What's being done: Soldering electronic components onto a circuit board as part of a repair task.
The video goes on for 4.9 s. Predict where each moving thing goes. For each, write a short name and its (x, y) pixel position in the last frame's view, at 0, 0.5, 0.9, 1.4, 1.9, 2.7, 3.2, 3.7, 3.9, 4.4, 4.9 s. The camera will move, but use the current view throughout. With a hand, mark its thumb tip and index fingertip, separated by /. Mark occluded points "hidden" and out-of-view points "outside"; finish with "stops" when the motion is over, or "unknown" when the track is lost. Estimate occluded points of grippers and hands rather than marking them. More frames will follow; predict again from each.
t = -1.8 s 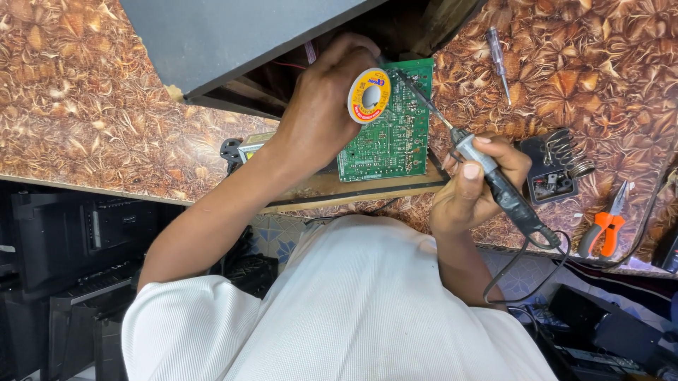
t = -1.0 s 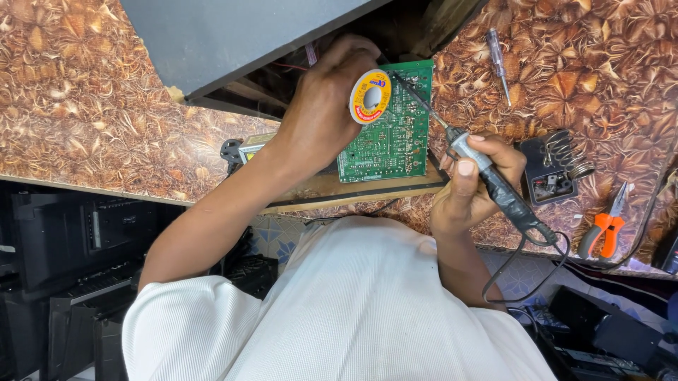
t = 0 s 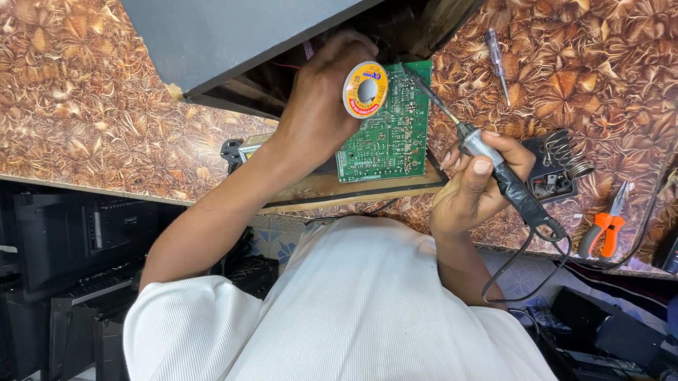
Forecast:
black and grey soldering iron: (488, 157) (502, 157) (484, 151) (483, 147) (486, 148) (512, 153) (490, 156) (477, 165) (463, 168) (456, 169) (457, 169)
solder wire spool with yellow label: (366, 90) (354, 75) (358, 79) (360, 79) (360, 80) (367, 87) stops
left hand: (356, 92)/(373, 74) (363, 88)/(374, 54) (360, 90)/(373, 61) (360, 93)/(373, 63) (359, 93)/(372, 63) (361, 95)/(376, 68) stops
right hand: (485, 162)/(489, 142) (486, 156)/(500, 142) (470, 156)/(480, 137) (467, 148)/(479, 133) (470, 152)/(484, 133) (501, 153)/(511, 138) (478, 157)/(488, 142) (463, 172)/(469, 156) (454, 183)/(454, 165) (445, 181)/(444, 163) (448, 180)/(445, 162)

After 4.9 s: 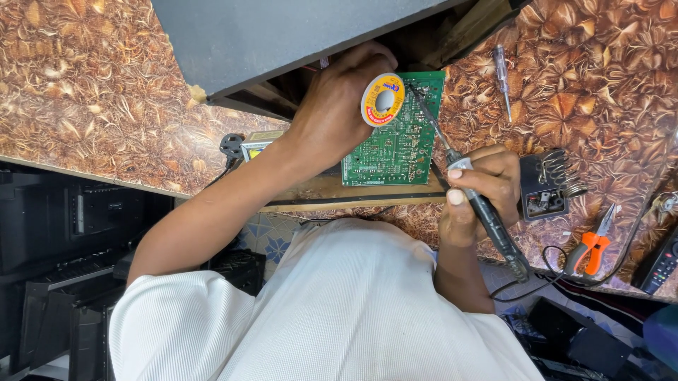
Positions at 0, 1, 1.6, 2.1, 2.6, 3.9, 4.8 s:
black and grey soldering iron: (468, 186) (471, 186) (473, 186) (504, 192) (529, 176) (508, 170) (503, 164)
solder wire spool with yellow label: (382, 101) (383, 99) (377, 91) (374, 84) (373, 115) (403, 253) (400, 251)
left hand: (374, 101)/(393, 80) (376, 99)/(394, 80) (369, 105)/(393, 80) (378, 96)/(395, 76) (412, 97)/(397, 92) (410, 234)/(411, 231) (411, 231)/(409, 228)
right hand: (459, 197)/(455, 178) (462, 197)/(459, 177) (465, 200)/(462, 177) (492, 192)/(499, 179) (516, 177)/(533, 169) (503, 169)/(515, 168) (495, 158)/(507, 157)

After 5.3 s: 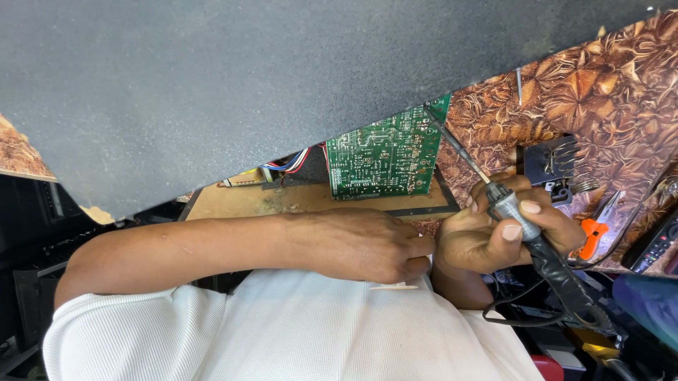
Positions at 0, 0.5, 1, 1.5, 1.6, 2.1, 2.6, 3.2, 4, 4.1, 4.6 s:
black and grey soldering iron: (521, 224) (521, 225) (516, 229) (521, 231) (520, 231) (516, 229) stops
right hand: (516, 222)/(530, 214) (513, 219)/(525, 210) (507, 223)/(521, 216) (513, 228)/(528, 221) (513, 229)/(526, 222) (505, 225)/(518, 215) stops

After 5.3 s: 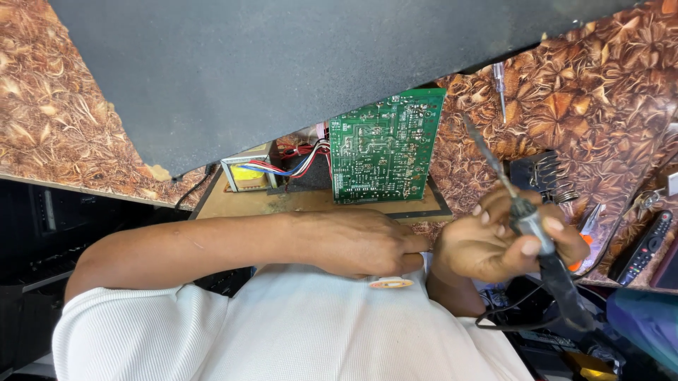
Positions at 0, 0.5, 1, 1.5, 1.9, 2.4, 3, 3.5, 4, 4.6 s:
black and grey soldering iron: (537, 238) (502, 199) (573, 315) (527, 228) (520, 216) (514, 212) (494, 217) (515, 217) (506, 216) (506, 223)
right hand: (539, 246)/(551, 234) (451, 236)/(521, 248) (588, 362)/(588, 309) (533, 237)/(530, 215) (522, 222)/(521, 205) (514, 218)/(518, 199) (483, 229)/(479, 209) (516, 224)/(517, 203) (508, 224)/(509, 202) (506, 229)/(507, 210)

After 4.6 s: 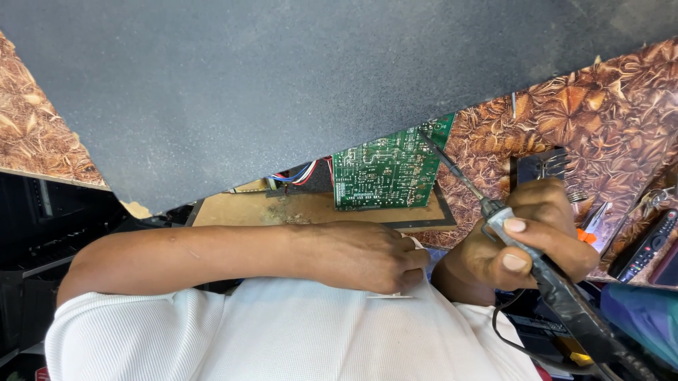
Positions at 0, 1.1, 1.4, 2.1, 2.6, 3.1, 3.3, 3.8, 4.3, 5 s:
black and grey soldering iron: (524, 248) (525, 250) (533, 252) (535, 251) (533, 251) (535, 254) (567, 260) (611, 279) (617, 302) (584, 299)
solder wire spool with yellow label: (390, 295) (390, 295) (390, 295) (390, 295) (389, 294) (389, 295) (390, 294) (389, 281) (399, 255) (395, 255)
left hand: (404, 273)/(399, 270) (404, 276)/(399, 271) (404, 275)/(398, 270) (403, 274)/(397, 270) (402, 275)/(398, 270) (403, 275)/(398, 269) (405, 276)/(395, 269) (405, 267)/(397, 260) (425, 270)/(419, 254) (418, 261)/(417, 251)
right hand: (526, 257)/(525, 230) (527, 260)/(525, 231) (533, 262)/(532, 235) (533, 260)/(533, 233) (534, 261)/(535, 232) (534, 262)/(535, 234) (577, 275)/(570, 246) (641, 294)/(614, 274) (644, 314)/(616, 290) (612, 314)/(580, 289)

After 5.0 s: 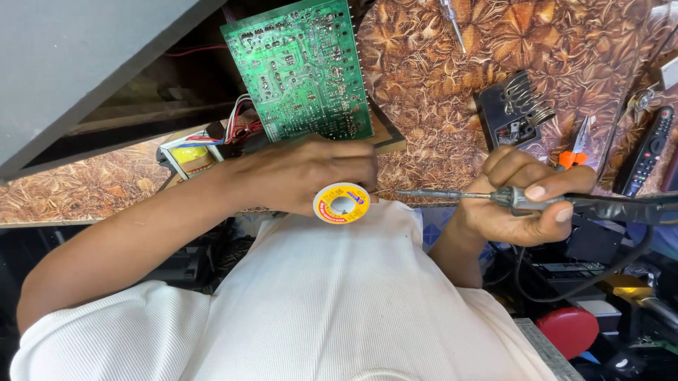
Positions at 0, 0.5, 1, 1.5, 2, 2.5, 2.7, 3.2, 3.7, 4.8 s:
black and grey soldering iron: (538, 200) (532, 199) (530, 199) (535, 172) (462, 147) (445, 163) (442, 158) (444, 159) (442, 160) (441, 166)
solder wire spool with yellow label: (341, 203) (342, 205) (341, 205) (348, 219) (357, 238) (357, 244) stops
left hand: (365, 203)/(363, 195) (366, 203)/(361, 194) (365, 199)/(359, 194) (362, 209)/(359, 204) (363, 222)/(360, 215) (368, 226)/(366, 219) (363, 226)/(362, 220) (361, 219)/(368, 224) (363, 222)/(368, 225) (362, 229)/(370, 225)
right hand: (565, 206)/(535, 192) (556, 205)/(530, 192) (554, 205)/(528, 190) (553, 178)/(537, 162) (460, 154)/(467, 136) (448, 168)/(449, 143) (444, 169)/(449, 143) (439, 170)/(439, 147) (438, 170)/(442, 148) (431, 180)/(436, 156)

